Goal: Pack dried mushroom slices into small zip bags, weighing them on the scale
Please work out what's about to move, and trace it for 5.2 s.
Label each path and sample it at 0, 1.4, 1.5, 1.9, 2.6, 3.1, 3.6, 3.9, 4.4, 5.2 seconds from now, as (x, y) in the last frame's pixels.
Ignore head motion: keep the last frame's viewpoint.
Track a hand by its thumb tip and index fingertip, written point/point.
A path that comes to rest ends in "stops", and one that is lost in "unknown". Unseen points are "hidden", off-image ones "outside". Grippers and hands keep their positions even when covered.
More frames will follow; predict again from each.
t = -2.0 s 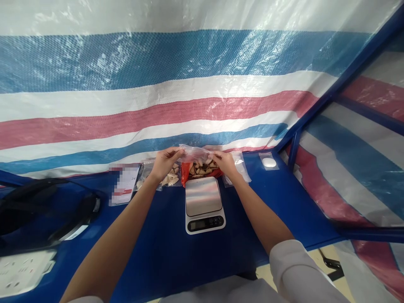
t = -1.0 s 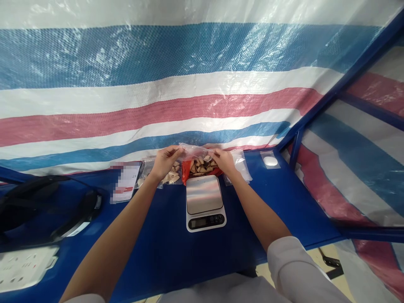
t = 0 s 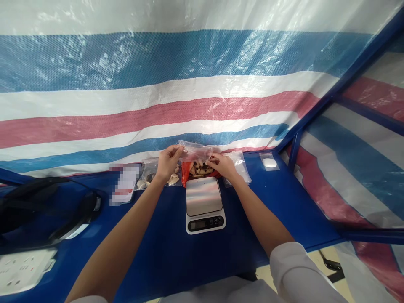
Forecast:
empty clear zip bag: (195, 151) (192, 149) (192, 149) (193, 149) (189, 148) (190, 151) (196, 159) (198, 170) (200, 192) (203, 195)
left hand: (185, 147)/(184, 149) (181, 144)/(181, 147) (181, 144)/(182, 146) (183, 144)/(182, 147) (179, 143)/(179, 146) (179, 145)/(179, 149) (182, 155)/(182, 156) (184, 170)/(183, 171) (185, 190)/(185, 184) (203, 186)/(202, 185)
right hand: (207, 162)/(207, 156) (211, 156)/(210, 153) (211, 157)/(210, 155) (207, 160)/(205, 159) (212, 158)/(209, 156) (208, 159)/(206, 157) (212, 160)/(210, 156) (211, 168)/(212, 162) (212, 180)/(212, 174) (214, 179)/(215, 173)

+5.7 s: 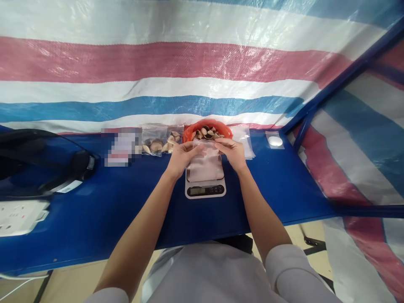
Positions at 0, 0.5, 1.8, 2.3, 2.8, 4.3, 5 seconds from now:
empty clear zip bag: (204, 160) (205, 160) (204, 160) (205, 161) (206, 162) (243, 141) (240, 141)
left hand: (205, 146)/(204, 147) (207, 143)/(207, 145) (196, 143)/(196, 145) (199, 143)/(199, 147) (200, 145)/(200, 149) (242, 151)/(244, 149) (237, 154)/(237, 155)
right hand: (214, 143)/(214, 140) (218, 141)/(216, 142) (217, 142)/(216, 145) (216, 143)/(215, 146) (218, 142)/(215, 146) (248, 123)/(246, 128) (249, 131)/(245, 127)

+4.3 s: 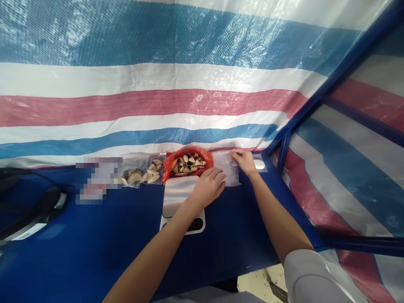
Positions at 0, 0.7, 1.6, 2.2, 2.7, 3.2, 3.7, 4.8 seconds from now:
left hand: (223, 181)/(226, 178) (221, 182)/(221, 182) (224, 186)/(222, 178) (198, 187)/(200, 181) (157, 198)/(161, 186) (161, 201)/(163, 188) (161, 201)/(162, 188) (141, 185)/(146, 170)
right hand: (229, 151)/(229, 154) (231, 159)/(227, 154) (218, 163)/(213, 159) (219, 185)/(214, 181) (210, 195)/(205, 186) (209, 196)/(204, 188) (209, 196)/(205, 187) (209, 189)/(204, 183)

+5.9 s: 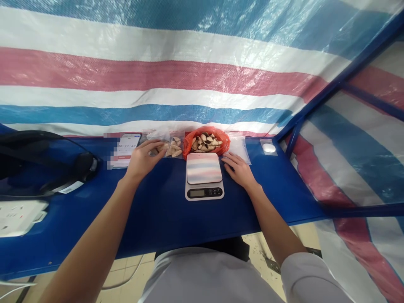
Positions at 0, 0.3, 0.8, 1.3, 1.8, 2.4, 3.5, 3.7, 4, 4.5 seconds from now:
zip bag of mushroom slices: (156, 145) (159, 149) (199, 151) (201, 158) (198, 159) (194, 161) stops
left hand: (167, 149)/(166, 145) (173, 150)/(171, 145) (188, 154)/(190, 151) (186, 155)/(189, 152) (198, 156)/(197, 153) (203, 142)/(199, 153) (204, 144)/(200, 150) (205, 146)/(202, 151) stops
right hand: (226, 164)/(220, 160) (222, 163)/(215, 159) (215, 151)/(212, 141) (215, 152)/(215, 149) (208, 151)/(208, 148) (203, 149)/(199, 147) (202, 148)/(203, 150) stops

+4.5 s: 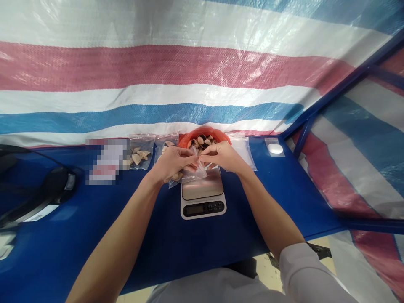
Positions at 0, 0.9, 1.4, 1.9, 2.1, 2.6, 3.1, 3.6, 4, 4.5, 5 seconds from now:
zip bag of mushroom slices: (188, 169) (188, 163) (189, 166) (188, 165) (189, 165) (191, 162) (189, 166) (185, 162) (184, 149) (190, 136) (186, 129)
left hand: (202, 158)/(198, 164) (193, 155)/(187, 161) (198, 151)/(190, 160) (185, 156)/(180, 156) (188, 157)/(188, 151) (201, 169)/(198, 143) (198, 164)/(197, 143) (195, 164)/(191, 148) (187, 162)/(182, 151) (190, 145)/(183, 133) (185, 132)/(175, 119)
right hand: (199, 160)/(199, 162) (206, 155)/(206, 158) (202, 158)/(201, 163) (203, 158)/(204, 159) (203, 158)/(205, 161) (204, 151)/(203, 156) (183, 158)/(190, 161) (191, 152)/(190, 154) (200, 143)/(199, 143) (208, 125)/(206, 127) (204, 127)/(203, 128)

